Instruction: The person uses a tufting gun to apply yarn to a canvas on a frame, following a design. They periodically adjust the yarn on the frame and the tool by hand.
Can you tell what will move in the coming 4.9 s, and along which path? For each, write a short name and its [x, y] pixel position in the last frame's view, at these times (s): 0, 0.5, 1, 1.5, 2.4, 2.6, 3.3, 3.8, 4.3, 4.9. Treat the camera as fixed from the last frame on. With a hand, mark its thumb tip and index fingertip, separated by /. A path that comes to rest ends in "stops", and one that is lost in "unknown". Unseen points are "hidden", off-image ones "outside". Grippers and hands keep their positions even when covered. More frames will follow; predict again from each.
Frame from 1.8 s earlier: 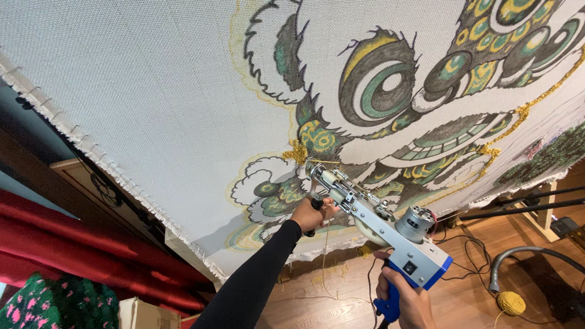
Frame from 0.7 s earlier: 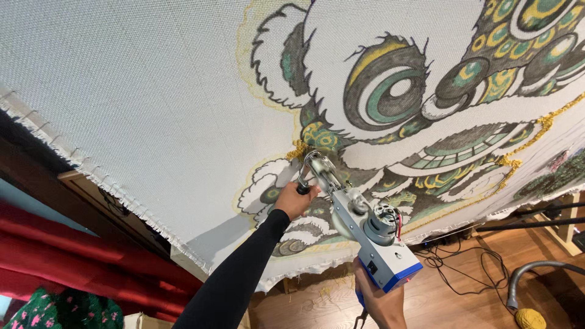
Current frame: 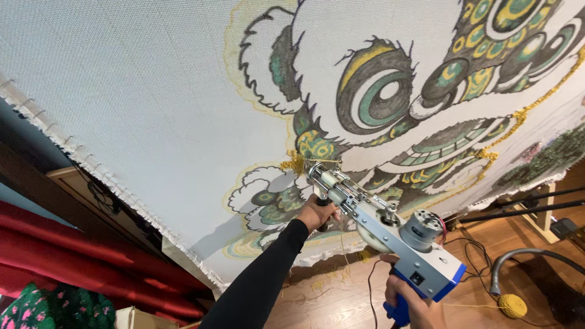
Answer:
silver and blue tufting gun: [391, 238] [399, 246] [388, 241] [371, 229] [353, 221] [359, 224] [415, 243] [394, 242] [390, 238] [362, 225]
left hand: [337, 203]/[333, 206] [343, 212]/[338, 215] [335, 213]/[333, 215] [325, 197]/[321, 203] [313, 183]/[303, 191] [317, 188]/[311, 191] [352, 206]/[346, 208] [338, 211]/[337, 216] [335, 210]/[334, 211] [318, 190]/[313, 196]
right hand: [391, 278]/[386, 259] [399, 287]/[391, 269] [387, 280]/[380, 267] [365, 262]/[365, 258] [345, 256]/[348, 259] [354, 262]/[356, 250] [416, 287]/[404, 268] [395, 279]/[386, 265] [392, 274]/[383, 262] [355, 261]/[357, 252]

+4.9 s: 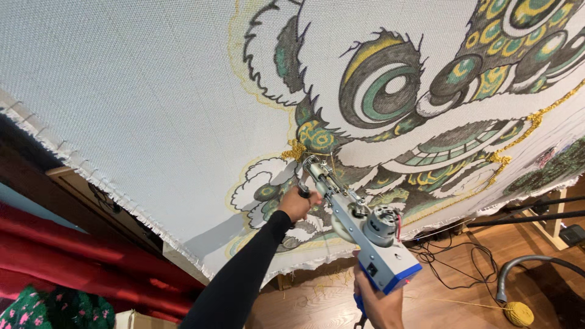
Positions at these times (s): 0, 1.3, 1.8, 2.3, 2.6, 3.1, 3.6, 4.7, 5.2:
silver and blue tufting gun: [365, 232] [352, 222] [428, 240] [454, 247] [447, 252] [294, 258] [259, 299] [404, 230] [393, 241]
yellow yarn strand: [344, 264] [344, 264] [344, 264] [344, 264] [395, 276] [461, 285] [260, 89] hidden [272, 313]
left hand: [320, 195]/[315, 201] [313, 187]/[307, 190] [359, 208]/[358, 211] [368, 216]/[367, 224] [355, 215]/[354, 217] [243, 240]/[243, 231] [230, 248]/[238, 239] [322, 212]/[325, 213] [329, 205]/[329, 204]
right hand: [357, 271]/[359, 260] [352, 262]/[358, 253] [440, 287]/[428, 261] [465, 288]/[442, 267] [445, 293]/[447, 282] [546, 246]/[549, 229] outside [436, 272]/[410, 270] [393, 285]/[389, 280]

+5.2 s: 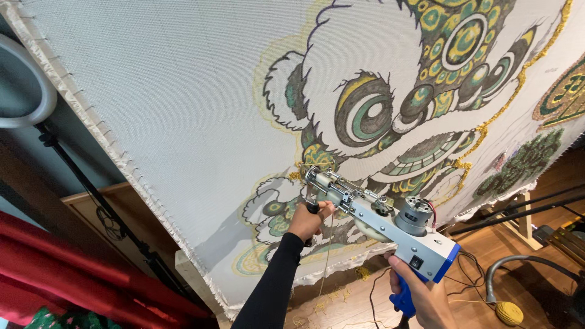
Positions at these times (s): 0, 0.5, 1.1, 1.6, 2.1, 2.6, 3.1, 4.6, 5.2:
silver and blue tufting gun: [388, 228] [385, 227] [375, 221] [352, 216] [346, 214] [346, 213] [347, 210] [357, 203] [353, 198]
left hand: [332, 206]/[332, 207] [330, 205]/[330, 209] [323, 198]/[324, 203] [309, 187]/[297, 204] [307, 184]/[298, 200] [307, 184]/[295, 195] [307, 181]/[301, 193] [309, 172]/[293, 187] [308, 169]/[295, 181]
right hand: [394, 261]/[390, 260] [389, 257]/[386, 256] [376, 248]/[380, 251] [346, 244]/[352, 249] [344, 241]/[354, 230] [344, 238]/[351, 232] [346, 235]/[352, 230] [351, 226]/[354, 235] [350, 226]/[357, 219]

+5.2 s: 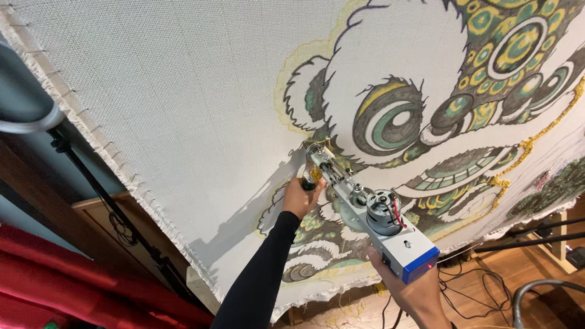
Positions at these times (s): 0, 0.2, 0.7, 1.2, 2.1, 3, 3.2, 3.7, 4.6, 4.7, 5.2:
silver and blue tufting gun: [373, 218] [374, 218] [373, 219] [381, 218] [388, 217] [388, 214] [401, 219] [462, 236] [420, 263] [430, 266] [439, 264]
left hand: [325, 181]/[310, 193] [324, 181]/[310, 189] [326, 182]/[317, 197] [324, 177]/[308, 194] [329, 172]/[315, 185] [329, 169]/[312, 184] [341, 180]/[337, 185] [377, 204]/[377, 204] [356, 234]/[352, 229] [342, 222]/[336, 212] [317, 183]/[325, 186]
right hand: [370, 252]/[379, 244] [371, 251]/[380, 246] [371, 250]/[381, 242] [372, 245]/[377, 254] [378, 242]/[379, 246] [377, 242]/[383, 251] [394, 254]/[393, 246] [475, 285]/[455, 268] [429, 302]/[418, 290] [436, 305]/[424, 292] [446, 302]/[432, 290]

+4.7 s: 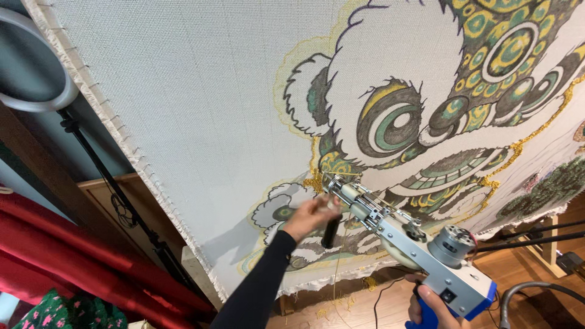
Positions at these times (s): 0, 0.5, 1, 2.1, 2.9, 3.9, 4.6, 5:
silver and blue tufting gun: [418, 255] [427, 253] [414, 251] [398, 242] [367, 228] [371, 220] [377, 221] [378, 219]
left hand: [336, 211]/[331, 202] [312, 173]/[321, 176] [345, 230]/[333, 209] [345, 215]/[338, 218] [324, 193]/[320, 202] [326, 185]/[320, 197] [324, 183]/[314, 193] [327, 179]/[318, 187]
right hand: [422, 291]/[411, 280] [431, 288]/[419, 278] [417, 285]/[407, 277] [397, 269]/[389, 264] [361, 254]/[363, 258] [365, 249]/[368, 253] [368, 244]/[367, 248] [367, 241]/[368, 244]

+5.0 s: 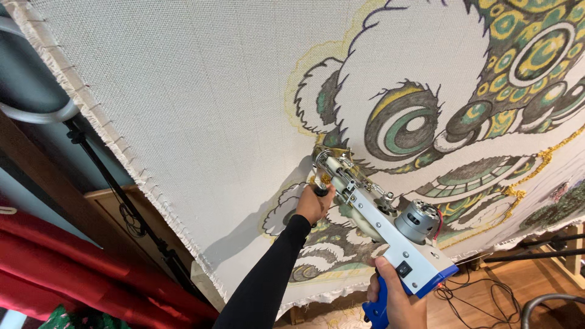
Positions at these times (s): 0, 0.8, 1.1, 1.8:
silver and blue tufting gun: [389, 233] [384, 229] [389, 229] [394, 218]
left hand: [336, 188]/[327, 196] [336, 184]/[328, 193] [336, 180]/[328, 195] [342, 172]/[336, 185]

